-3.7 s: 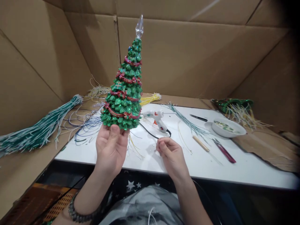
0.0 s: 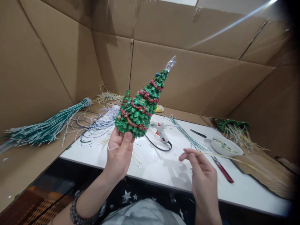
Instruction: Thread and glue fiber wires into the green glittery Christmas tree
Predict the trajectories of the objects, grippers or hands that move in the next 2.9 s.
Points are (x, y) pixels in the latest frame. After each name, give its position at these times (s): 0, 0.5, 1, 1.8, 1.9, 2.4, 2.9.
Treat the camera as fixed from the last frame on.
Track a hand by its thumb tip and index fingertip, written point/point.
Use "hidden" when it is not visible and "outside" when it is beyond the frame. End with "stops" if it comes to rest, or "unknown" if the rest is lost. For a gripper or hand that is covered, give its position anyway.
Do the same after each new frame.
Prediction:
large green glittery Christmas tree with clear topper: (142, 108) (144, 109) (142, 107) (144, 108) (146, 110) (149, 115) (149, 117)
thin yellow fiber wire: (224, 159) (209, 166) (184, 159) (208, 143) (240, 151) hidden hidden
left hand: (131, 128)/(129, 118) (132, 129)/(130, 119) (130, 128)/(128, 118) (133, 128)/(130, 118) (134, 129)/(131, 118) (138, 134)/(136, 121) (139, 136)/(135, 122)
right hand: (189, 152)/(185, 151) (185, 155)/(185, 150) (178, 159)/(174, 152) (199, 140)/(198, 141) (245, 150)/(232, 145) (156, 154)/(155, 141) (166, 149)/(161, 138)

